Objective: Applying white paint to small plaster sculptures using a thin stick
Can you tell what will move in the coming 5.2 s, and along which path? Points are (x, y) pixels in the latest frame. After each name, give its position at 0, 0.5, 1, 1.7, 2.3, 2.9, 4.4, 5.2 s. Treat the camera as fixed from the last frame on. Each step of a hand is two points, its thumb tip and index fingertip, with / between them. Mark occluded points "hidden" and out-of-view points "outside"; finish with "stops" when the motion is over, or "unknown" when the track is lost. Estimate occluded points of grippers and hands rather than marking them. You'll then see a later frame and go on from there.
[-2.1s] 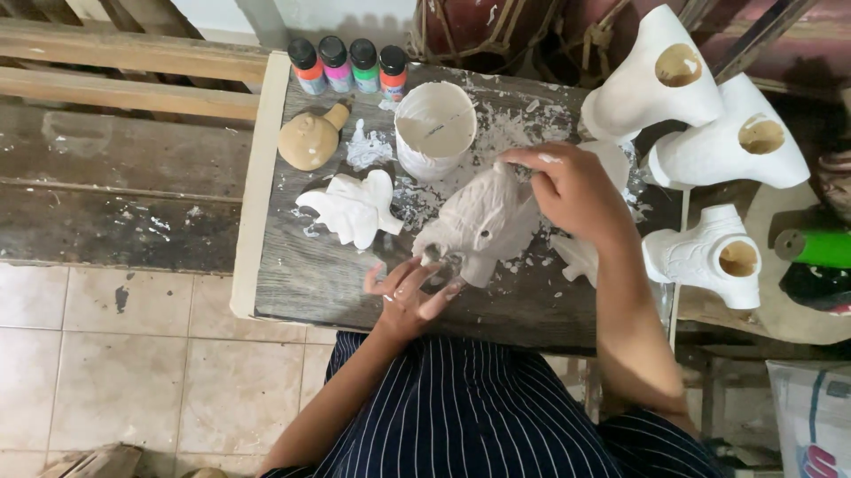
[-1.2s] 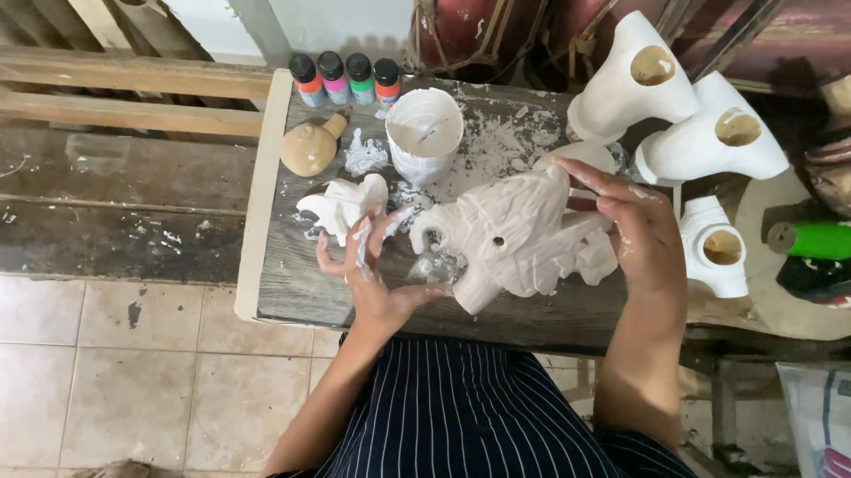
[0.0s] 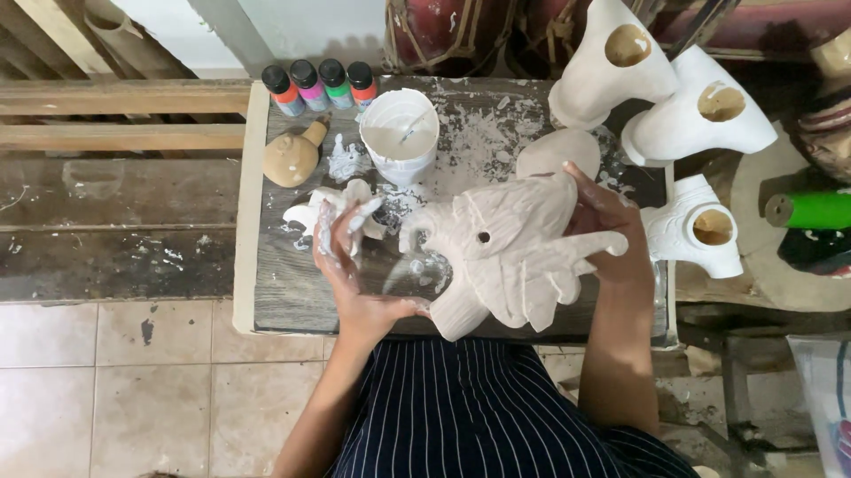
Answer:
carved plaster puppet head with a hole: (503, 248) (480, 231) (476, 231) (466, 219) (465, 210) stops
thin paint stick: (411, 129) (411, 129) (411, 129) (411, 129) (411, 129) (411, 129) (453, 120) (530, 214)
left hand: (442, 309)/(311, 214) (436, 302)/(333, 232) (457, 291)/(383, 243) (461, 265)/(407, 222) (458, 263)/(401, 207) (430, 247)/(437, 247) (425, 171)/(363, 98) (406, 256)/(398, 240)
right hand: (574, 250)/(576, 171) (518, 223)/(539, 181) (481, 209)/(515, 176) (467, 192)/(501, 163) (475, 162)/(509, 162) (502, 198)/(499, 197) (460, 99)/(451, 100) (588, 188)/(570, 202)

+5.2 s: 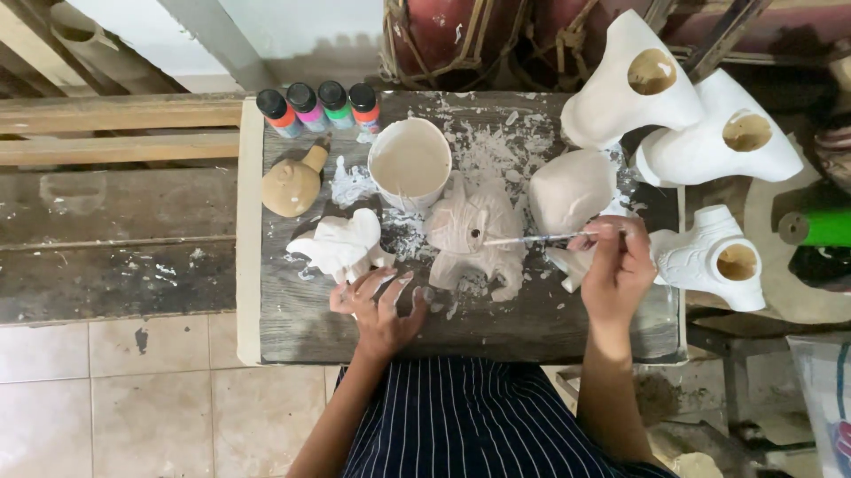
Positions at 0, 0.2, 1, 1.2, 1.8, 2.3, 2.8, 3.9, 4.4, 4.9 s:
thin paint stick: (543, 238) (535, 233) (543, 228) (542, 221) (540, 218) (536, 217) (529, 224) (533, 245) (532, 241) (534, 223)
left hand: (417, 288)/(410, 275) (416, 285)/(410, 272) (443, 287)/(437, 267) stops
right hand: (608, 222)/(588, 233) (596, 223)/(579, 231) (608, 225)/(584, 233) (613, 227)/(590, 233) (605, 224)/(585, 231) (596, 223)/(573, 227) (591, 225)/(571, 229) (594, 232)/(576, 237) (599, 227)/(577, 236) (599, 218)/(576, 223)

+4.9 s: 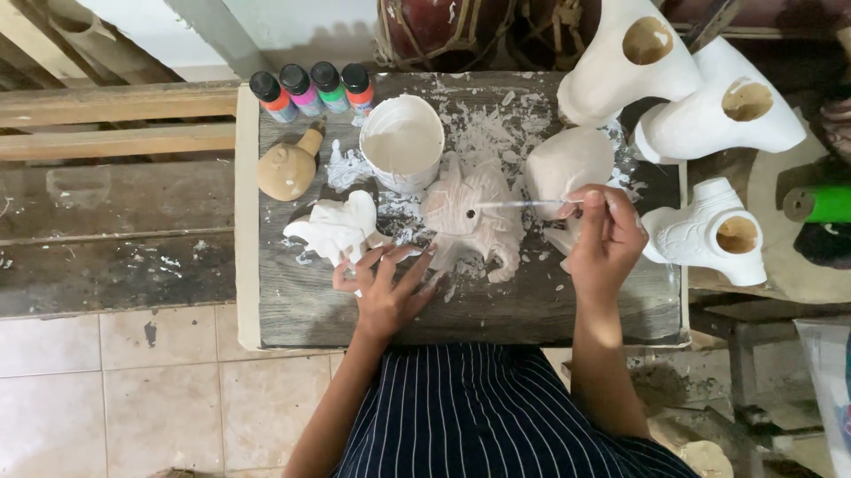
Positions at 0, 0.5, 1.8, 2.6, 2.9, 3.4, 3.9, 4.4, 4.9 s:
thin paint stick: (531, 203) (534, 202) (542, 226) (547, 237) (560, 232) (568, 233) (564, 235) (562, 249) (558, 247)
right hand: (594, 193)/(572, 200) (602, 191)/(581, 198) (608, 207)/(588, 221) (613, 221)/(588, 234) (620, 232)/(597, 237) (596, 232)/(569, 237) (604, 239)/(580, 239) (605, 238)/(579, 246) (597, 240)/(572, 248)

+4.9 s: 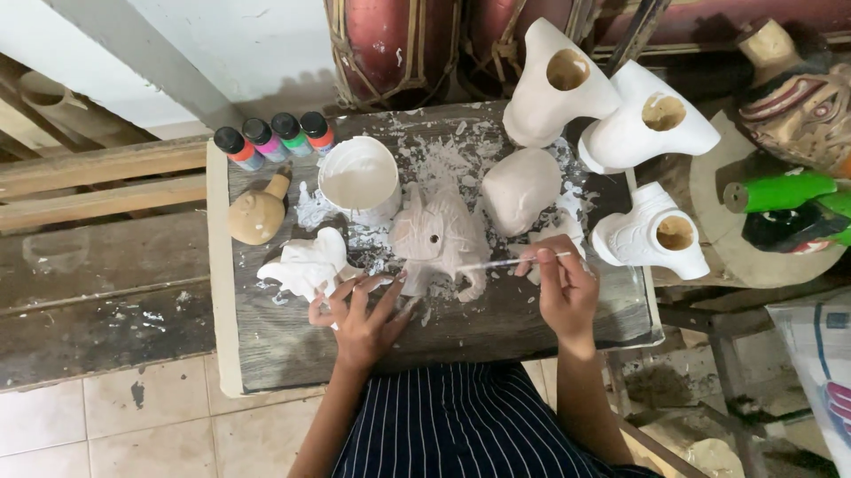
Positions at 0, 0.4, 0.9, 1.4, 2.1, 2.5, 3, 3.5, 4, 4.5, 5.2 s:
thin paint stick: (511, 262) (504, 253) (504, 253) (514, 245) (488, 195) (372, 162) (366, 190) (458, 185) (445, 212) (439, 197) (447, 203)
right hand: (544, 251)/(524, 261) (539, 247)/(517, 256) (534, 241)/(515, 250) (547, 226)/(524, 242) (538, 184)/(519, 182) (373, 142)/(379, 147) (372, 181)/(368, 175) (506, 159)/(486, 173) (480, 191)/(469, 207) (469, 176)/(455, 192) (470, 173)/(458, 196)

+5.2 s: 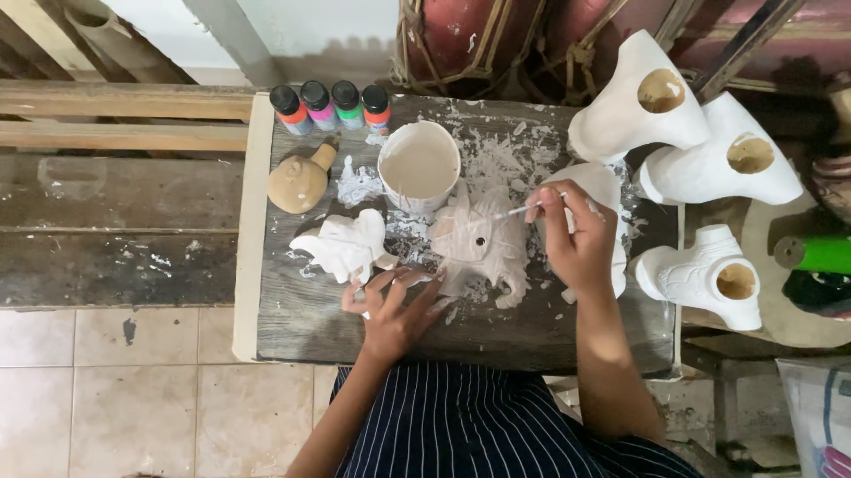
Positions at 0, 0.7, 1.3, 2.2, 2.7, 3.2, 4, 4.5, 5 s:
thin paint stick: (516, 211) (520, 203) (521, 188) (430, 157) (415, 178) (517, 211) (497, 208) (487, 226) (483, 209)
right hand: (548, 186)/(528, 206) (556, 174)/(535, 197) (558, 158)/(540, 177) (447, 142)/(439, 146) (424, 162)/(423, 166) (575, 189)/(553, 204) (537, 196)/(519, 207) (520, 203)/(506, 220) (514, 197)/(502, 211)

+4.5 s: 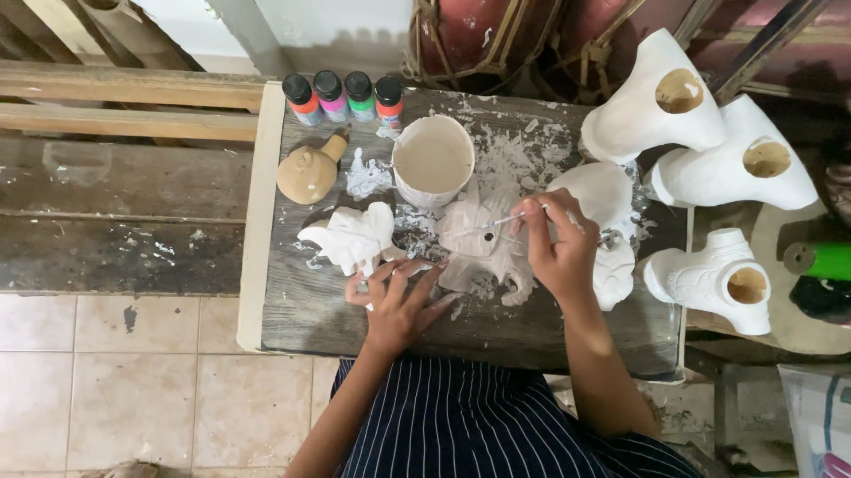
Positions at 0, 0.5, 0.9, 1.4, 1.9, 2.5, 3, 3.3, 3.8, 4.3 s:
thin paint stick: (500, 222) (496, 205) (485, 224) (478, 218) (473, 212) (492, 206) (505, 193) (518, 196) (521, 212) (523, 219)
right hand: (534, 200)/(519, 217) (527, 194)/(515, 207) (507, 203)/(500, 214) (501, 201)/(491, 212) (497, 199)/(490, 206) (514, 191)/(503, 201) (536, 176)/(522, 190) (557, 176)/(538, 192) (566, 190)/(545, 209) (555, 194)/(535, 213)

